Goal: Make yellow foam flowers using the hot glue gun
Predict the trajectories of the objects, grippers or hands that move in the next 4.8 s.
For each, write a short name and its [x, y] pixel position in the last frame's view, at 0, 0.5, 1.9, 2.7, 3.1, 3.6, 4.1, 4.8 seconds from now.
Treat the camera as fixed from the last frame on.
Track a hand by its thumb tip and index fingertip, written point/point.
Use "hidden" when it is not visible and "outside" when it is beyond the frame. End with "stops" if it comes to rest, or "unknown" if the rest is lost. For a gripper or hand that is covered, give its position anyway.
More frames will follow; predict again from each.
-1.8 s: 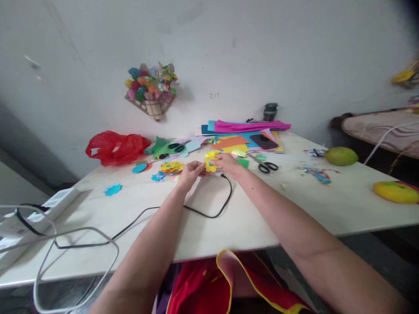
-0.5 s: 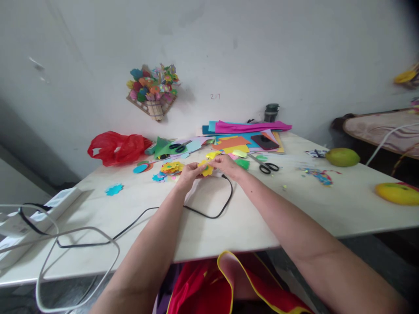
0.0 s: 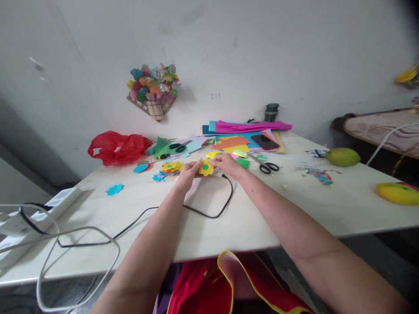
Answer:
yellow foam flower with green center: [206, 167] [205, 169] [209, 168] [210, 168] [210, 167] [210, 168] [196, 159] [171, 164]
left hand: [202, 160]/[206, 167] [204, 160]/[202, 168] [206, 161]/[203, 168] [207, 161]/[203, 169] [207, 161]/[204, 168] [207, 161]/[204, 169] [193, 157]/[191, 164] [167, 164]/[167, 167]
right hand: [208, 162]/[213, 166] [205, 164]/[213, 168] [205, 164]/[218, 165] [207, 161]/[215, 165] [207, 160]/[213, 165] [207, 163]/[214, 166] [211, 158]/[213, 164] [222, 154]/[222, 158]

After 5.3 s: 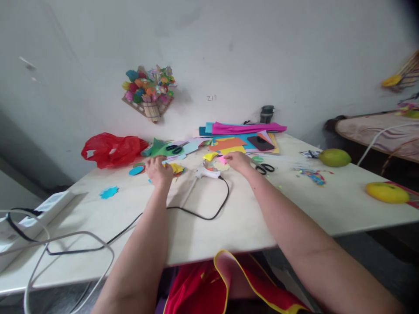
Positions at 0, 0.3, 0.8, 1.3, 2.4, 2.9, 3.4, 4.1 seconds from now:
pale cream foam flower: [222, 167] [222, 166] [221, 164] [221, 163] [200, 167] [206, 167] [209, 168] [209, 166]
left hand: [166, 164]/[167, 159] [191, 167]/[195, 163] [195, 168]/[198, 165] [197, 168]/[199, 165] [200, 164]/[201, 167] [206, 166]/[204, 169] stops
right hand: [228, 159]/[224, 159] [220, 166]/[220, 167] [222, 166]/[221, 168] [224, 159]/[223, 161] [206, 168]/[201, 167] [206, 162]/[212, 167] [237, 148]/[235, 151] [242, 167]/[237, 160]

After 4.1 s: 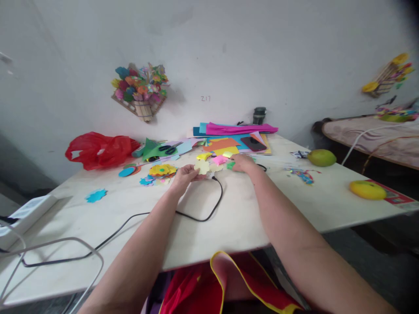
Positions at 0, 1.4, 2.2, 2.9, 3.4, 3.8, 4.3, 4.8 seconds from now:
pale cream foam flower: [202, 167] [200, 165] [199, 165] [201, 167] [199, 164] [198, 163] [198, 164] [195, 161]
green foam cutouts: [231, 165] hidden hidden [240, 167] stops
right hand: [235, 168]/[231, 160] [219, 164]/[217, 158] [221, 150]/[221, 152] [215, 166]/[211, 160] [232, 159]/[232, 155] [235, 159]/[233, 154] unknown

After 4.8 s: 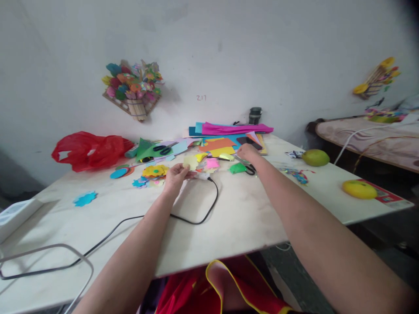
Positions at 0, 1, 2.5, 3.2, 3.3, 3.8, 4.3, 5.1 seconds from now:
pale cream foam flower: [190, 162] [184, 161] [187, 163] [188, 163] [188, 162] [192, 165] [180, 163] hidden
small clear bag of yellow pieces: [201, 157] [201, 157] [201, 157] [198, 148] [201, 154] [203, 161] [195, 164] [193, 165]
left hand: [192, 165]/[190, 167] [185, 164]/[183, 166] [190, 165]/[186, 161] [189, 165]/[188, 168] [188, 165]/[185, 168] [191, 168]/[190, 170] [178, 163]/[178, 164] [179, 161]/[185, 160]
right hand: [240, 154]/[239, 154] [203, 160]/[200, 154] [203, 158]/[198, 152] [198, 145]/[196, 148] [201, 148]/[197, 154] [203, 150]/[198, 164] [201, 162]/[202, 163] [199, 162]/[201, 164]

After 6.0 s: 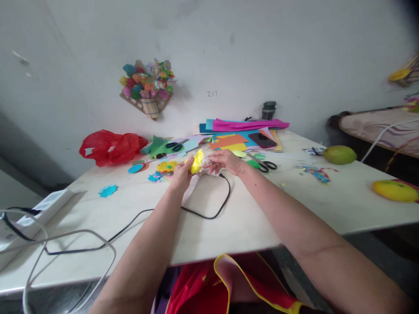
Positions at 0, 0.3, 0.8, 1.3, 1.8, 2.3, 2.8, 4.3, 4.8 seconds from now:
left hand: [194, 158]/[197, 162] [195, 158]/[197, 163] [198, 160]/[200, 165] [199, 160]/[202, 165] [198, 159]/[198, 163] [198, 158]/[197, 159] [196, 157]/[196, 156] [204, 163]/[199, 155] [203, 162]/[197, 155]
right hand: [209, 159]/[206, 161] [209, 160]/[208, 163] [210, 164]/[207, 163] [209, 162]/[207, 162] [209, 160]/[210, 157] [212, 160]/[208, 159] [210, 158]/[211, 163] [214, 162]/[212, 163] [218, 154]/[217, 152]

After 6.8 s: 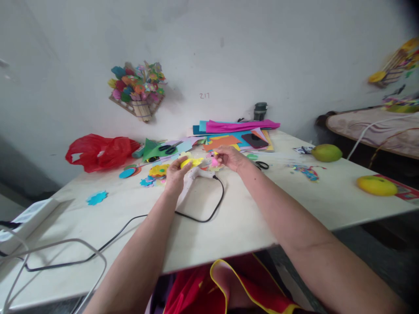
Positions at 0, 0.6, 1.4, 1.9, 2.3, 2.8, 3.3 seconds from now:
right hand: [215, 150]/[217, 152] [213, 151]/[213, 153] [213, 154]/[210, 153] [209, 155]/[209, 158] [207, 160]/[207, 161] [205, 165]/[205, 163] [212, 156]/[213, 157]

